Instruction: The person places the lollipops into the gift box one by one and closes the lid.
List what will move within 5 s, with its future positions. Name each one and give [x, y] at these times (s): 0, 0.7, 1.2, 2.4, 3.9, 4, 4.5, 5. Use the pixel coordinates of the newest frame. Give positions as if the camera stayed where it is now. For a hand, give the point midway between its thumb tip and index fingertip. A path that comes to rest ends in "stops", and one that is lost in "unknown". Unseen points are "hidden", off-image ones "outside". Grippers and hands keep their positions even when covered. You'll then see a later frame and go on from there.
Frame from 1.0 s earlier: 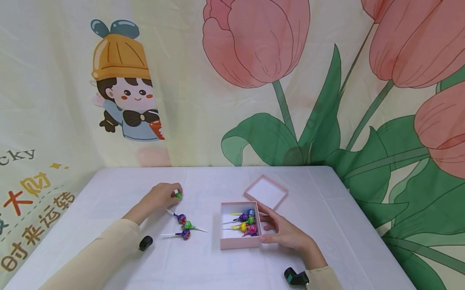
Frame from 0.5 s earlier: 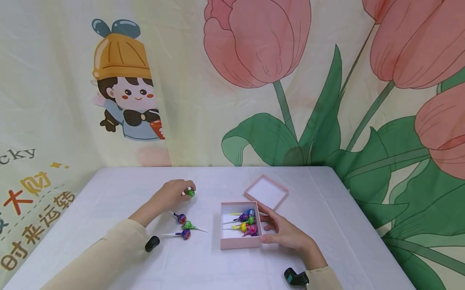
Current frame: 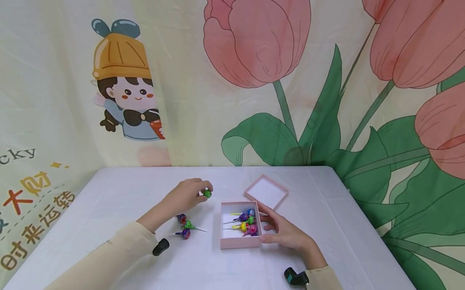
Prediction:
green lollipop: [207, 193] [231, 203] [241, 213] [245, 228] [244, 232] stops
left hand: [199, 195] [222, 205] [232, 213] [235, 228] stops

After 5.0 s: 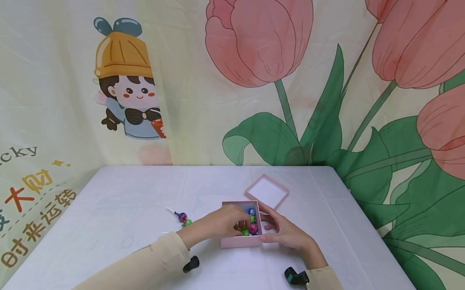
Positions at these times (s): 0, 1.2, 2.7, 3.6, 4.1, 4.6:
left hand: [234, 231] [207, 206] [175, 213] stops

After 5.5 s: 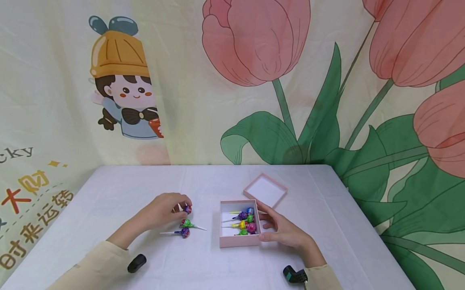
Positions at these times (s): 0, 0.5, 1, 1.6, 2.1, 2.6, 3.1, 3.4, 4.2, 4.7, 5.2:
purple lollipop: [187, 209] [196, 207] [206, 206] [220, 205] [228, 203] [236, 202] [242, 206] [243, 207] [243, 212] stops
left hand: [178, 210] [187, 208] [197, 207] [212, 206] [218, 205] [226, 203] [232, 207] [233, 208] [232, 213] stops

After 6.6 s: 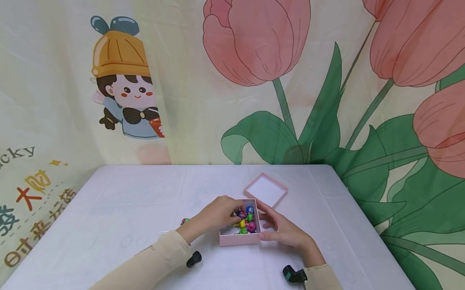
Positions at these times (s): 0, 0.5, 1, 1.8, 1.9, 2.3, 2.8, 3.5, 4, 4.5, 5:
left hand: [231, 214] [231, 215] [231, 215] [220, 204] [215, 202] [201, 203] [188, 209] [179, 215] [182, 224] [183, 227] [183, 223]

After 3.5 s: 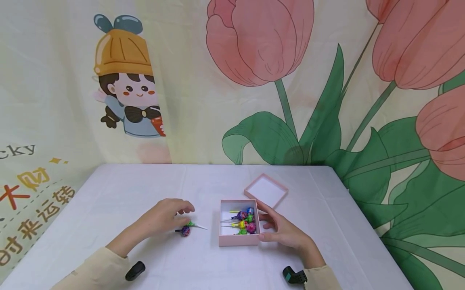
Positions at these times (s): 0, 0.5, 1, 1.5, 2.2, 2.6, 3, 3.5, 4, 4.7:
green and red lollipop: [189, 224] [189, 222] [189, 221] [188, 218] [185, 219] [184, 221] [183, 220] [183, 219] [185, 215] [206, 206]
left hand: [181, 214] [183, 223] [185, 226] [185, 222] [177, 218] [175, 220] [175, 221] [175, 222] [176, 216] [197, 209]

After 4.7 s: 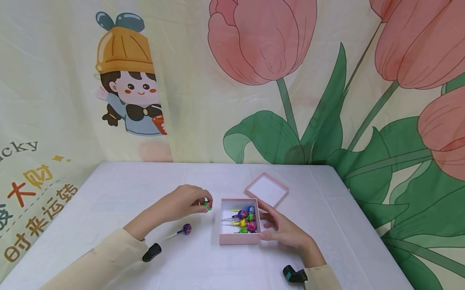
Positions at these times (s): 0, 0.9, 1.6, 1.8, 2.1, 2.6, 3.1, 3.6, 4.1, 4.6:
green and red lollipop: [207, 205] [244, 208] [241, 216] [242, 219] [243, 221] stops
left hand: [198, 207] [234, 210] [233, 217] [233, 219] [233, 220] [232, 223] [232, 223] [222, 211] [201, 208] [186, 214]

